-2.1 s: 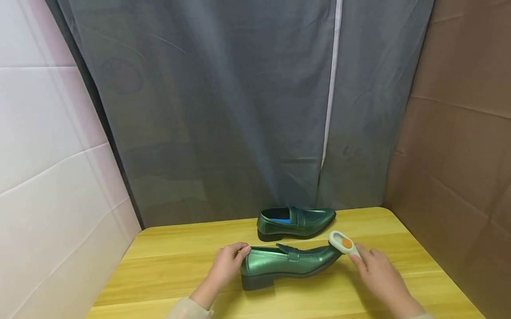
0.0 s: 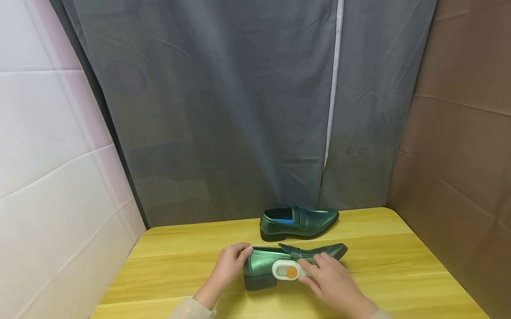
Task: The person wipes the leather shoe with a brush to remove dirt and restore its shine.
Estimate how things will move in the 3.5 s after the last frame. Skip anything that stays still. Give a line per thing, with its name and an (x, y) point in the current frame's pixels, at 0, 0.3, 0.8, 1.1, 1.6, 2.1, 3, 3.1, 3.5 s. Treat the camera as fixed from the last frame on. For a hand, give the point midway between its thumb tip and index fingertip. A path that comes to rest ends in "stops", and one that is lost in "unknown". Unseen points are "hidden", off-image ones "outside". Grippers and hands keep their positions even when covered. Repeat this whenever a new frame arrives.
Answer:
white brush with orange button: (295, 272) (282, 277) (267, 278) (264, 277) (260, 277) (261, 265) (294, 265) (295, 266) (304, 266)
right hand: (286, 269) (273, 272) (259, 274) (257, 273) (252, 273) (254, 264) (285, 262) (287, 263) (295, 263)

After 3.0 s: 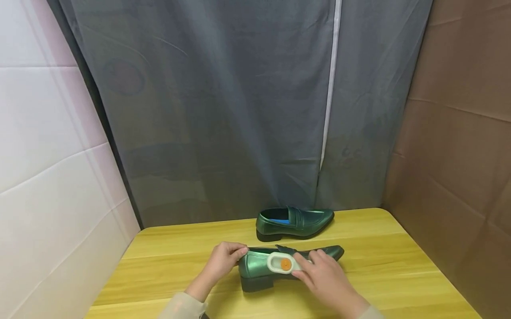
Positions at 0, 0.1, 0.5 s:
white brush with orange button: (290, 265) (291, 266) (300, 266)

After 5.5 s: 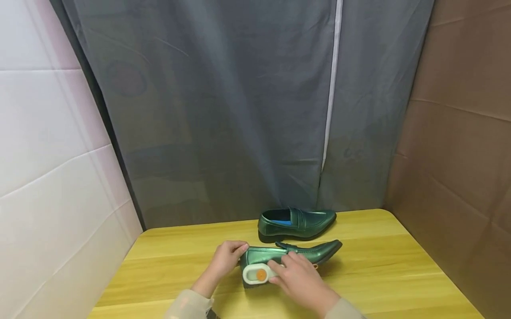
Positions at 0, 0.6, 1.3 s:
white brush with orange button: (266, 275) (258, 263) (278, 257)
right hand: (258, 270) (251, 260) (270, 255)

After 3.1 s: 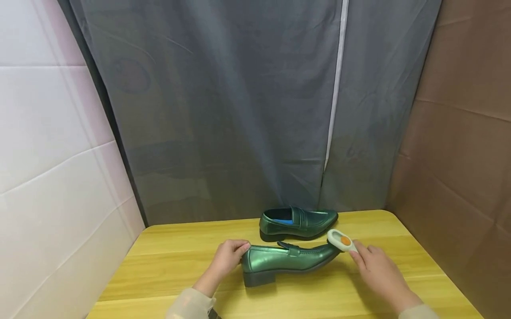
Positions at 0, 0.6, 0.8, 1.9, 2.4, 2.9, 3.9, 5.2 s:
white brush with orange button: (349, 244) (353, 244) (350, 247) (311, 266) (286, 276) (269, 277) (264, 263) (314, 255)
right hand: (338, 245) (343, 246) (341, 248) (301, 264) (278, 271) (260, 272) (257, 261) (305, 254)

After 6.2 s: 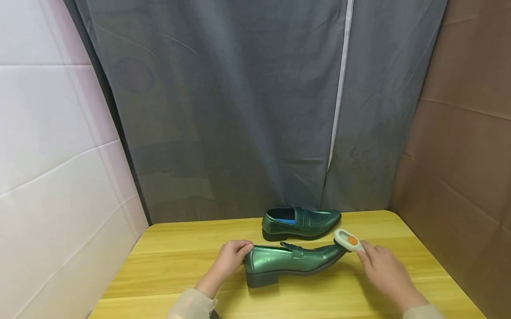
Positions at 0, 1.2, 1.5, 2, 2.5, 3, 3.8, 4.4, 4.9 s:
white brush with orange button: (355, 243) (348, 256) (334, 261) (313, 271) (290, 277) (269, 276) (267, 264) (302, 261) (323, 259)
right hand: (345, 245) (338, 256) (325, 259) (303, 267) (280, 271) (261, 270) (260, 262) (294, 259) (315, 258)

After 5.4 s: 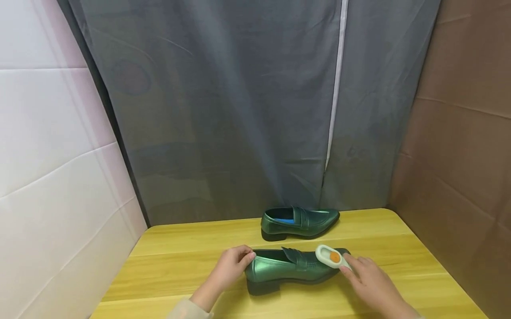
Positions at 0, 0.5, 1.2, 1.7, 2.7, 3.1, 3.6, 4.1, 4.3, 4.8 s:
white brush with orange button: (339, 260) (339, 261) (344, 257) (330, 260) (320, 259) (304, 260) (303, 258) (318, 256) (326, 254) (340, 251)
left hand: (244, 253) (245, 254) (247, 254) (247, 254) (247, 254) (247, 253) (247, 254) (247, 256) (247, 258) (249, 265)
right hand: (329, 259) (331, 261) (334, 261) (321, 266) (310, 265) (294, 266) (291, 264) (308, 261) (317, 261) (333, 257)

